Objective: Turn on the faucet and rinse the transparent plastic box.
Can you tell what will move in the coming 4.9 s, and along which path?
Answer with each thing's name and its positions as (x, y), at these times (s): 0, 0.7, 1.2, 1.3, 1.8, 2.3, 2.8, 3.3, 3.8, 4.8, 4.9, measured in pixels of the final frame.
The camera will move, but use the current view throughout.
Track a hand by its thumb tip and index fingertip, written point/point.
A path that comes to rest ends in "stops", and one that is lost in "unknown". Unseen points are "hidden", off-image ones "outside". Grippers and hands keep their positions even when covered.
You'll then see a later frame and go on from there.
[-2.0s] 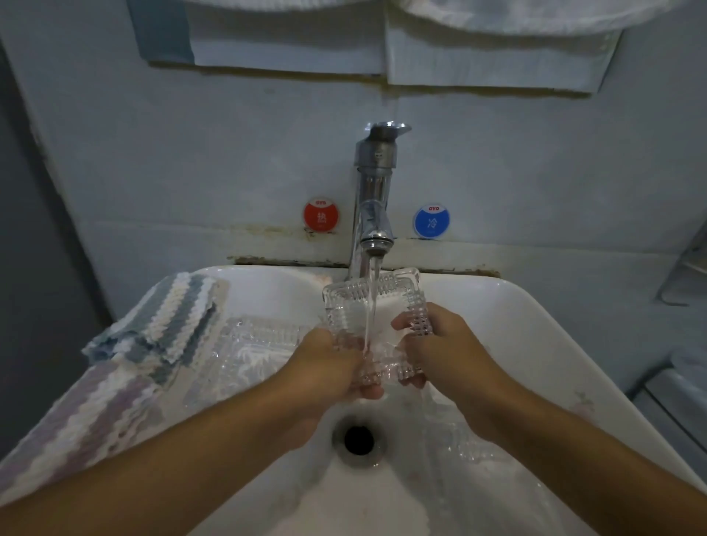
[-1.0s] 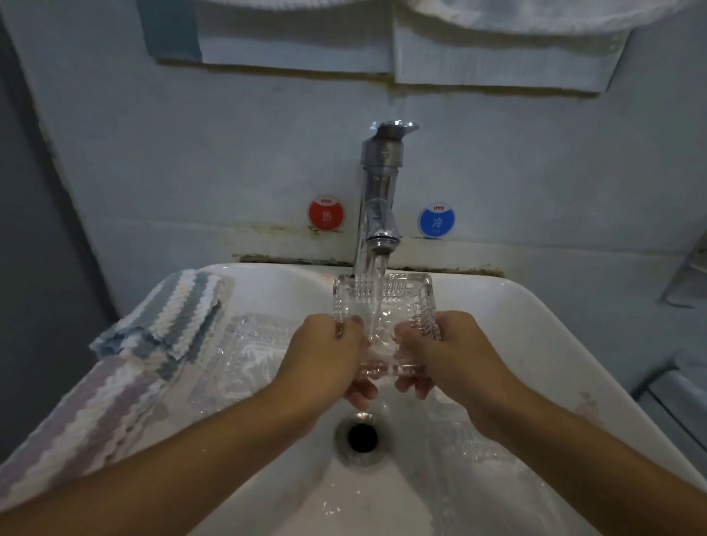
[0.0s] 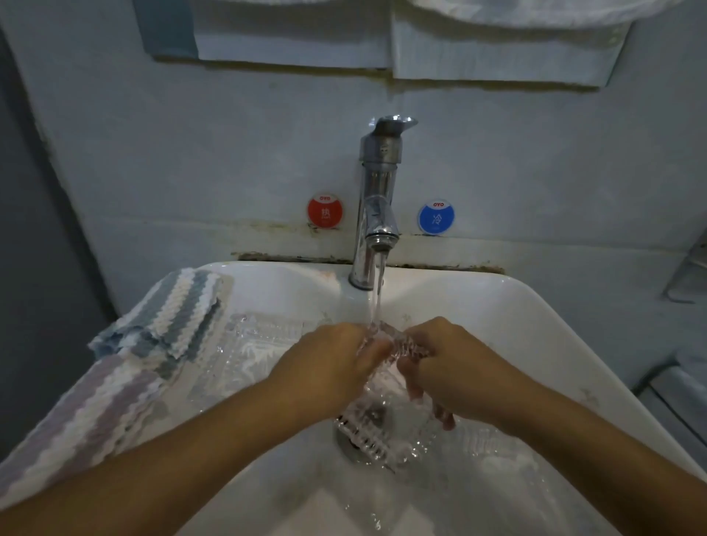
small clear ribbed square box: (390, 395) (395, 399) (403, 400) (406, 395) (403, 395) (412, 383) (415, 362) (404, 341) (400, 336) (392, 323) (389, 320)
left hand: (395, 337)/(378, 363) (378, 353)/(379, 369) (375, 350)/(374, 372) (385, 348)/(389, 359) (383, 345)/(381, 370) (391, 341)/(403, 354) (383, 361)/(399, 354) (385, 338)/(384, 351) (377, 343)/(393, 340) (390, 339)/(389, 338) (392, 352)/(385, 332)
right hand: (402, 355)/(401, 374) (409, 363)/(409, 380) (413, 355)/(416, 378) (413, 354)/(417, 371) (411, 350)/(415, 371) (420, 344)/(429, 365) (426, 324)/(433, 345) (431, 302)/(434, 332) (428, 300)/(424, 313) (426, 294)/(416, 295) (420, 295)/(412, 285)

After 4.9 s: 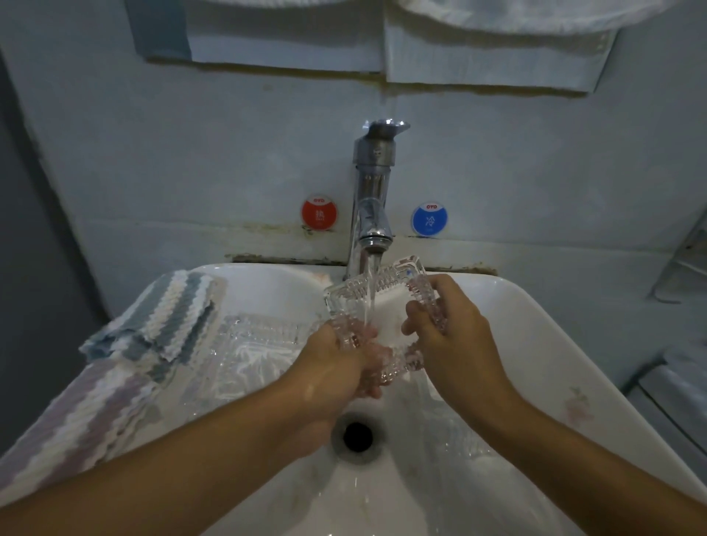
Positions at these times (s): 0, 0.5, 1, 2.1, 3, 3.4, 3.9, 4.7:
small clear ribbed square box: (383, 322) (383, 319) (374, 326) (359, 333) (367, 355) (369, 380) (372, 384) (387, 376)
left hand: (386, 354)/(379, 333) (373, 363)/(380, 320) (354, 347)/(358, 329) (325, 309)/(336, 324) (335, 337)/(340, 350) (343, 357)/(346, 375) (372, 331)/(360, 364) (367, 308)/(378, 363)
right hand: (414, 297)/(405, 287) (361, 346)/(403, 319) (387, 356)/(385, 331) (364, 358)/(352, 357) (380, 347)/(374, 344) (378, 354)/(380, 366) (381, 344)/(380, 352) (359, 336)/(375, 320)

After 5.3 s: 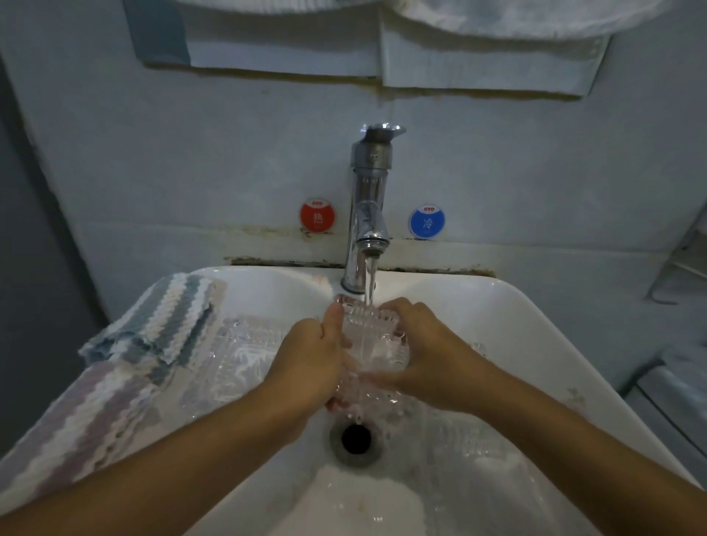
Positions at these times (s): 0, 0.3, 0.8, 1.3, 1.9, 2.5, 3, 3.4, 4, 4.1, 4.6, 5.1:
small clear ribbed square box: (372, 359) (380, 345) (368, 341) (369, 351) (373, 355) (372, 356) (386, 345) (397, 327) (385, 339) (384, 334) (390, 343) (400, 345)
left hand: (337, 297)/(356, 345) (338, 288)/(356, 334) (361, 348)/(350, 341) (359, 346)/(376, 339) (369, 330)/(373, 344) (357, 336)/(368, 339) (361, 350)/(386, 357) (350, 288)/(396, 312) (336, 296)/(360, 325) (336, 307)/(351, 328) (359, 289)/(376, 324) (385, 287)/(395, 310)
right hand: (352, 379)/(369, 312) (390, 316)/(389, 307) (385, 356)/(375, 359) (397, 341)/(386, 359) (399, 325)/(396, 348) (396, 299)/(381, 285) (429, 269)/(398, 320) (438, 288)/(410, 302) (428, 275)/(399, 332) (427, 270)/(406, 319) (415, 277)/(402, 306) (426, 281)/(413, 312)

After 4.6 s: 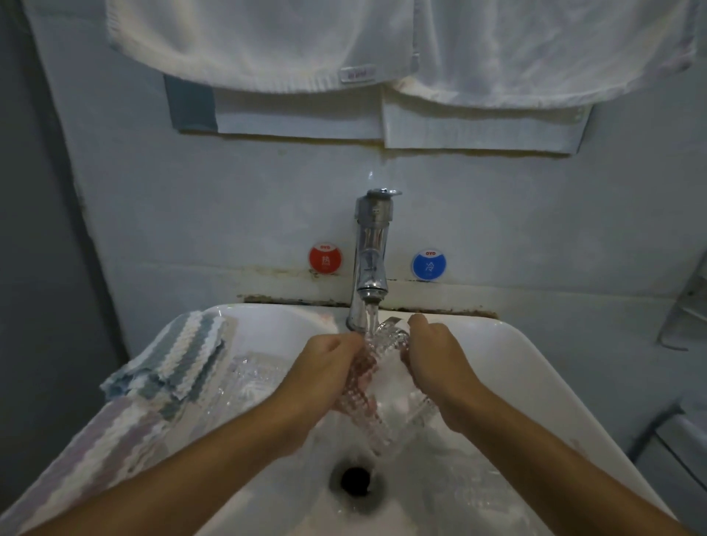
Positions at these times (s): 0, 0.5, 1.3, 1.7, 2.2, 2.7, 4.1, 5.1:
small clear ribbed square box: (390, 386) (401, 388) (400, 385) (394, 369) (391, 377) (404, 386) (403, 387) (408, 422)
left hand: (361, 332)/(376, 368) (386, 330)/(396, 353) (365, 341)/(376, 363) (379, 349)/(410, 397) (364, 396)/(390, 379) (389, 414)/(410, 401) (378, 376)/(385, 381) (377, 387)/(376, 393)
right hand: (416, 320)/(403, 349) (426, 324)/(413, 355) (434, 325)/(419, 357) (439, 312)/(422, 354) (411, 343)/(402, 352) (428, 358)/(398, 339) (421, 360)/(389, 349) (416, 376)/(380, 379)

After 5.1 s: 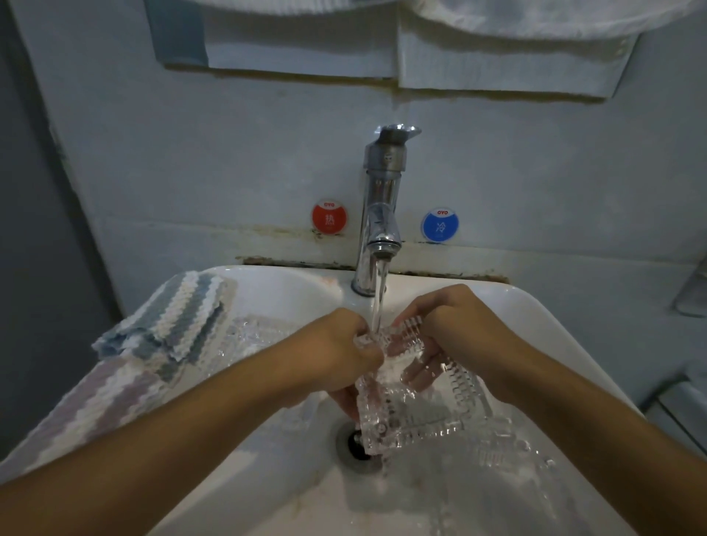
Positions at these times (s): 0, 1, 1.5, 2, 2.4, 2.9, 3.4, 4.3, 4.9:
small clear ribbed square box: (418, 385) (426, 349) (420, 340) (379, 344) (374, 349) (376, 339) (394, 339) (421, 338) (409, 345)
left hand: (385, 349)/(383, 356) (415, 385)/(420, 398) (396, 366)/(395, 390) (340, 344)/(340, 360) (347, 328)/(336, 354) (348, 317)/(342, 347) (354, 350)/(369, 370) (394, 283)/(405, 332) (370, 311)/(376, 335)
right hand: (427, 338)/(389, 341) (451, 314)/(409, 301) (446, 323)/(405, 292) (407, 324)/(384, 331) (399, 338)/(378, 337) (387, 378)/(373, 360) (436, 273)/(411, 311) (443, 306)/(436, 306) (415, 285)/(418, 301)

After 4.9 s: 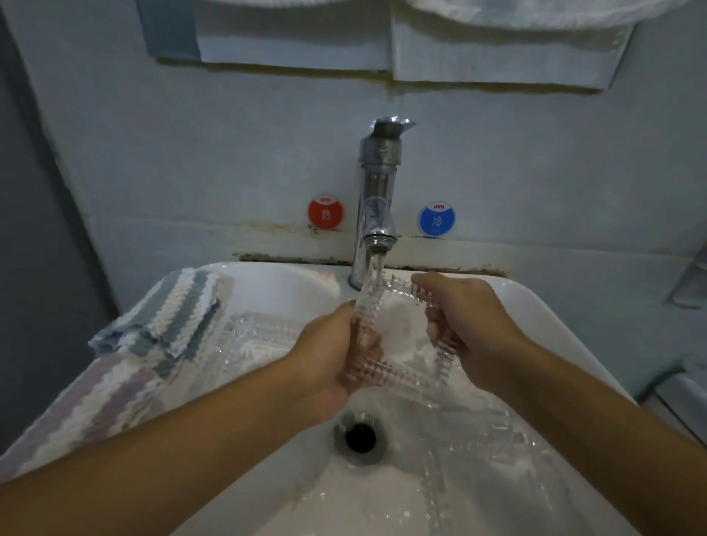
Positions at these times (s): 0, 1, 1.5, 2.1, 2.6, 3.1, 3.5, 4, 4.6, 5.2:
small clear ribbed square box: (405, 339) (420, 331) (416, 338) (413, 340) (399, 359) (399, 353) (414, 330) (401, 351) (396, 336) (394, 338)
left hand: (367, 306)/(373, 329) (378, 301)/(404, 326) (384, 263)/(388, 309) (382, 259)/(395, 312) (367, 278)/(378, 328) (362, 268)/(369, 335) (377, 292)/(384, 305) (364, 301)/(365, 320) (345, 272)/(367, 323) (349, 271)/(373, 315)
right hand: (412, 280)/(414, 296) (436, 278)/(439, 290) (422, 271)/(418, 289) (419, 281)/(425, 294) (403, 306)/(414, 314) (409, 297)/(416, 309) (437, 293)/(446, 300) (412, 280)/(418, 324) (441, 297)/(424, 315) (430, 307)/(422, 321)

